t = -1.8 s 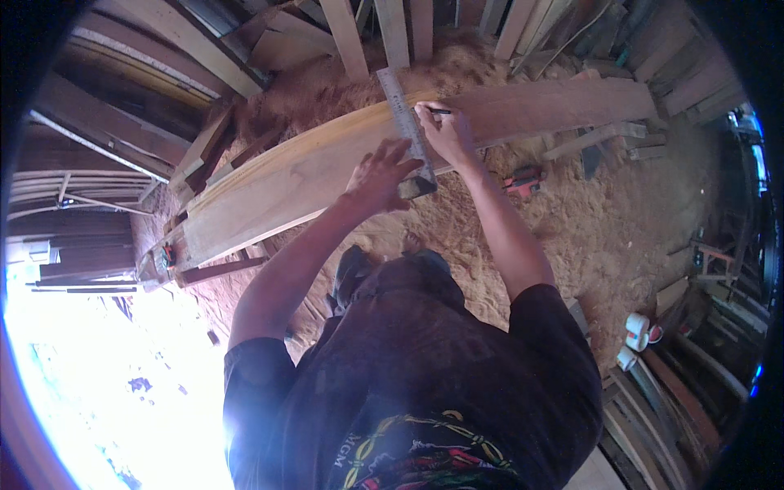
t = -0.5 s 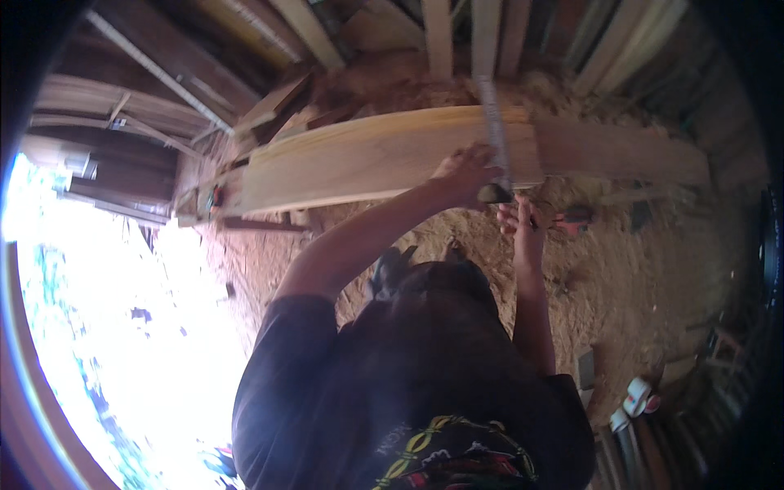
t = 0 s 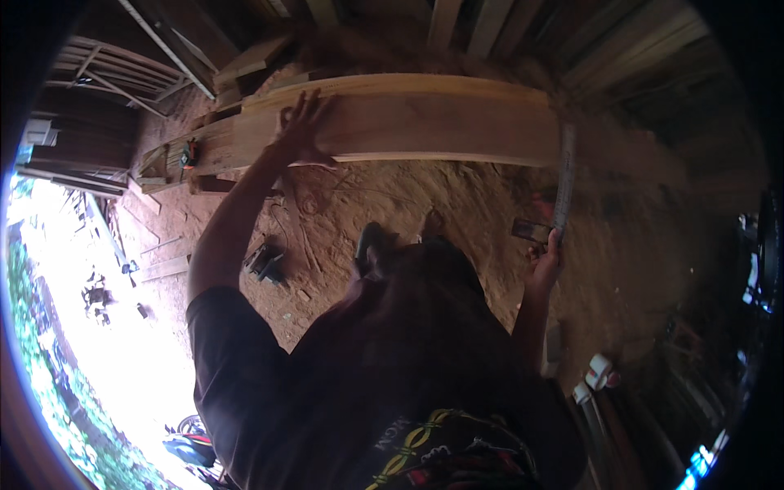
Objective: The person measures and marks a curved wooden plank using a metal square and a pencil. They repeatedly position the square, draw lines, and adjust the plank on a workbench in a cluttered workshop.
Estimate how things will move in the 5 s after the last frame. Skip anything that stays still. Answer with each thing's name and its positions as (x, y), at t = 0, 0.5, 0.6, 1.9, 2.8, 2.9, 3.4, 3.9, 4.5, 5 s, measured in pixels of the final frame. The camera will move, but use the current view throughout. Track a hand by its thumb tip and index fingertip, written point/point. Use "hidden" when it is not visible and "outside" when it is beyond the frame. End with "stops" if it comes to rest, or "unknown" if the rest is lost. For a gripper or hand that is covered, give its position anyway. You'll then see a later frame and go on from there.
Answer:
metal try square: (562, 196) (544, 227) (542, 220) (559, 253) (562, 164) (539, 150) (527, 130) (531, 124) stops
pale brown plank with a knot: (386, 126) (375, 163) (369, 162) (408, 117) (427, 114) stops
left hand: (334, 165)/(337, 96) (281, 220)/(273, 174) (264, 226)/(255, 188) (438, 152)/(430, 156) (409, 158)/(421, 86) (404, 157)/(419, 86) (463, 173)/(490, 114) (501, 175)/(527, 141) stops
right hand: (555, 229)/(549, 232) (542, 247)/(539, 249) (540, 241)/(537, 243) (553, 268)/(544, 269) (549, 205)/(543, 201) (530, 190)/(525, 186) (517, 164)/(510, 161) stops

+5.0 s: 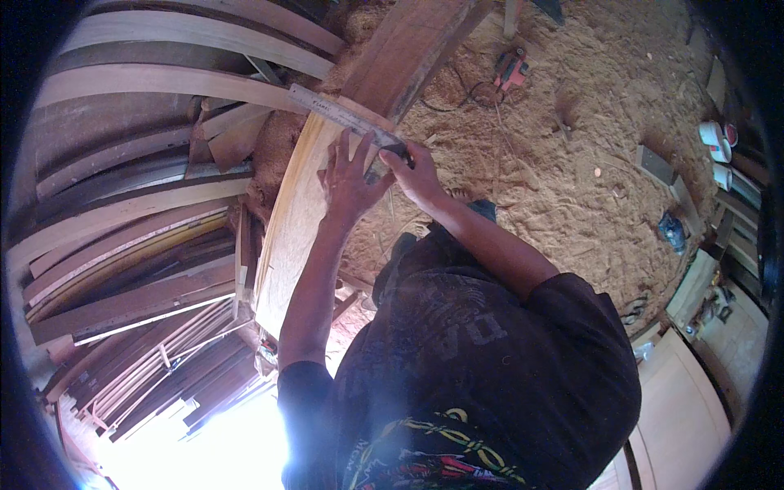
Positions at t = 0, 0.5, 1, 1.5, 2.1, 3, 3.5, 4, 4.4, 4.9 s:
metal try square: (350, 119) (350, 118) (352, 117) (351, 114) (353, 114) (342, 157) (344, 148) (341, 143) stops
dark pencil: (408, 157) (411, 157) (428, 104) (378, 98) (342, 76) (398, 195) (398, 186) (396, 181) stops
left hand: (393, 178)/(369, 133) (395, 178)/(372, 133) (402, 176)/(378, 133) (405, 175)/(382, 131) (405, 176)/(381, 132) (383, 206)/(358, 166) (383, 197)/(360, 159) (380, 197)/(361, 156) stops
right hand: (383, 153)/(388, 155) (384, 152)/(389, 154) (402, 102)/(393, 93) (358, 105)/(359, 102) (323, 89)/(337, 87) (368, 190)/(374, 198) (368, 181)/(371, 187) (366, 177)/(370, 186) stops

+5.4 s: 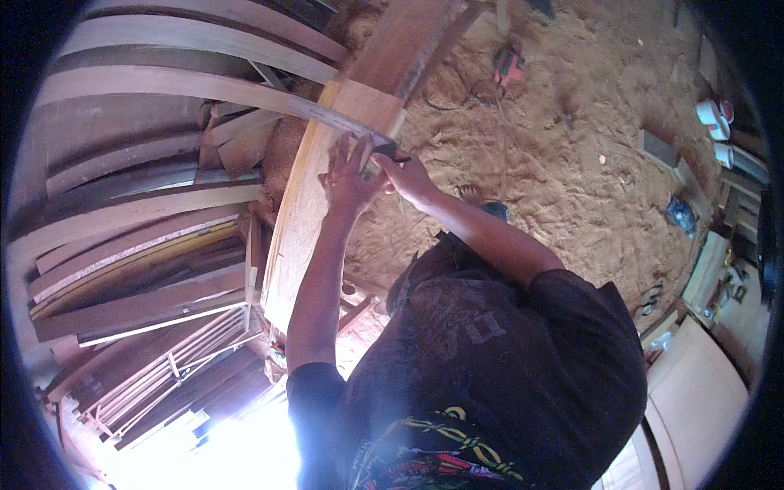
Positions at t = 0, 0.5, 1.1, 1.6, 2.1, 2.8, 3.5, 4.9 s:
metal try square: (348, 125) (348, 120) (349, 119) (348, 121) (363, 129) (307, 264) (289, 293) (289, 298)
dark pencil: (401, 159) (393, 99) (399, 107) (343, 88) (469, 129) (335, 222) (281, 279) (269, 282)
left hand: (389, 176)/(367, 138) (399, 174)/(377, 136) (404, 173)/(382, 137) (402, 176)/(380, 139) (413, 183)/(396, 160) (328, 291)/(331, 279) (309, 300)/(313, 291) (306, 304)/(310, 294)
right hand: (376, 156)/(376, 164) (376, 99)/(375, 97) (385, 123)/(395, 115) (329, 99)/(342, 93) (450, 129)/(457, 135) (328, 230)/(326, 221) (283, 286)/(285, 281) (271, 289)/(273, 282)

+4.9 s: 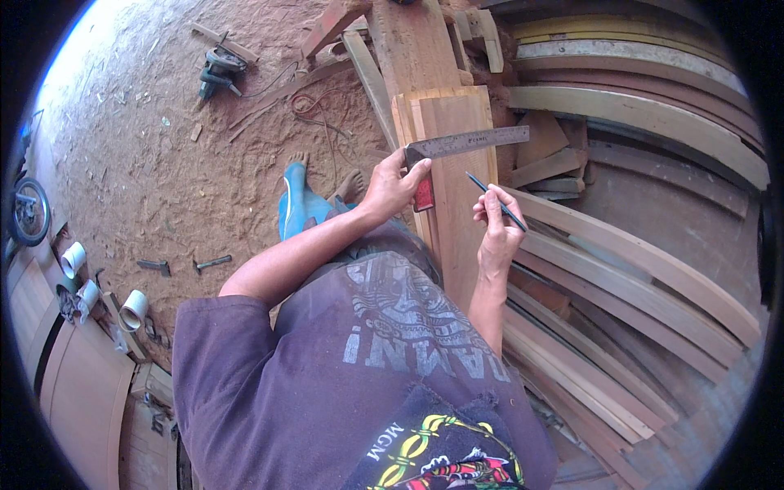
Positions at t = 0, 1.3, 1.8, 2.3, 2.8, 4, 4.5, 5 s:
metal try square: (453, 143) (445, 144) (449, 145) (450, 151) (476, 337) (466, 347) (450, 368) (489, 346)
dark pencil: (496, 202) (469, 122) (511, 124) (477, 204) hidden hidden hidden (468, 320)
pale brown plank with a knot: (459, 208) (459, 208) (459, 208) (459, 208) (434, 220) (479, 81) (447, 77) (490, 106)
left hand: (428, 161)/(425, 158) (430, 158)/(424, 161) (428, 153)/(422, 161) (421, 171)/(416, 172) (413, 255)/(480, 235) (486, 137)/(522, 111) (490, 122)/(486, 88) (489, 97)/(499, 76)
right hand: (492, 193)/(488, 188) (454, 119)/(452, 125) (500, 116)/(503, 122) (451, 193)/(466, 181) (448, 305)/(455, 311) (468, 326)/(464, 330) (451, 341)/(448, 345) (484, 314)/(482, 320)

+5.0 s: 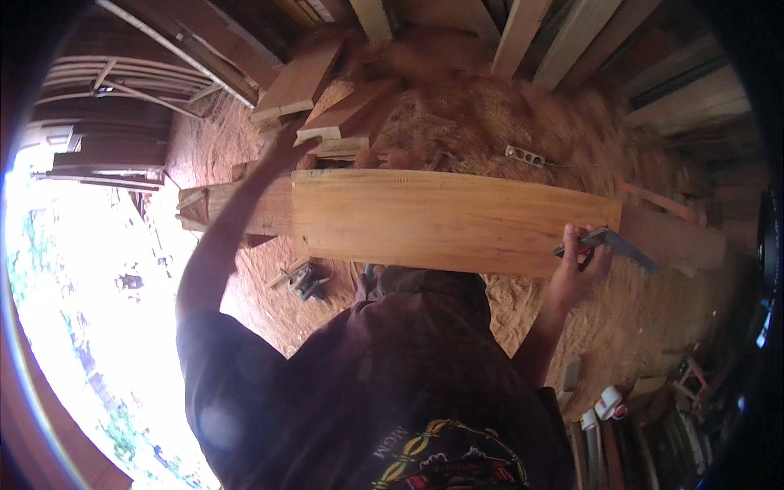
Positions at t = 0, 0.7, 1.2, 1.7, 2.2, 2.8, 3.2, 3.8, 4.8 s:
metal try square: (619, 245) (424, 215) (367, 233) (354, 202) (355, 205) (352, 206) (350, 208) (351, 214) (352, 216)
dark pencil: (566, 251) (444, 268) (453, 256) (422, 234) (396, 207) (381, 210) (378, 210) (324, 218) (326, 202)
pale brown plank with a knot: (349, 113) (327, 122) stops
left hand: (322, 140)/(308, 114) (423, 270)/(435, 262) (375, 270)/(389, 256) (362, 233)/(377, 223) (364, 237)/(379, 230) stops
right hand: (572, 228)/(587, 227) (425, 274)/(416, 248) (434, 268)/(432, 244) (410, 249)/(402, 227) (386, 217)/(377, 206) (366, 218)/(362, 200) (364, 219)/(362, 201) (317, 229)/(329, 226) (320, 211)/(333, 211)

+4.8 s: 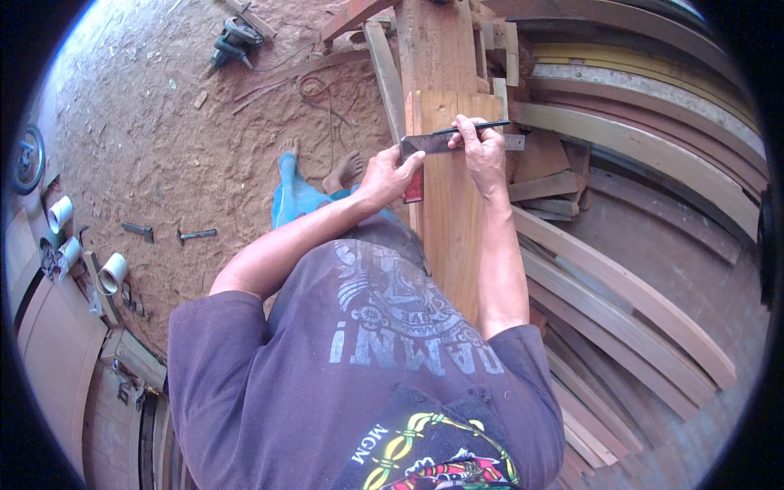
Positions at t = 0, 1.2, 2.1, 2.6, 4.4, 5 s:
metal try square: (441, 143) (447, 143) (469, 142) (452, 185) (443, 323) (444, 326)
dark pencil: (470, 127) (524, 133) (410, 139) (420, 245) (396, 323) (399, 326)
left hand: (421, 155)/(416, 160) (421, 149)/(411, 166) (425, 162)/(413, 172) (414, 219)/(412, 215) (400, 309)/(426, 319) (401, 310)/(428, 322)
right hand: (461, 119)/(454, 128) (514, 124)/(508, 132) (395, 133)/(404, 133) (390, 240)/(426, 228) (415, 323)/(412, 315) (416, 326)/(415, 318)

